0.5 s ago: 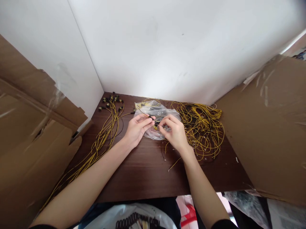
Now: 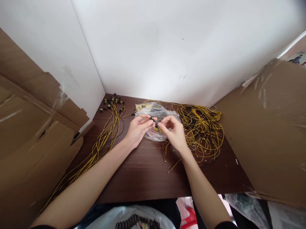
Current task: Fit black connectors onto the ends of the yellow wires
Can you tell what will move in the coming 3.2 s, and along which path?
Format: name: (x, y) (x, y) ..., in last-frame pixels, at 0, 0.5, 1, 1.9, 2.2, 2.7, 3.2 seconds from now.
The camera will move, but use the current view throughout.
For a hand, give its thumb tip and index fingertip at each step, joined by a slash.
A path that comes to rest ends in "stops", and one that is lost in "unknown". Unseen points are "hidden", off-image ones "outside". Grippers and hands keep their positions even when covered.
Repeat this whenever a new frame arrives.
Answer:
yellow wire with black end: (146, 116) (148, 121) (147, 122) (147, 122) (147, 122) (146, 120) (148, 119)
left hand: (154, 122)/(150, 119) (156, 123)/(152, 121) (155, 120)/(154, 122) (157, 123)/(156, 123) (155, 123)/(156, 124) (154, 122)/(154, 123) (157, 122)/(156, 118)
right hand: (159, 124)/(161, 124) (159, 125)/(159, 123) (161, 124)/(158, 126) (157, 125)/(155, 121) (158, 124)/(155, 120) (158, 124)/(156, 131) (158, 123)/(156, 129)

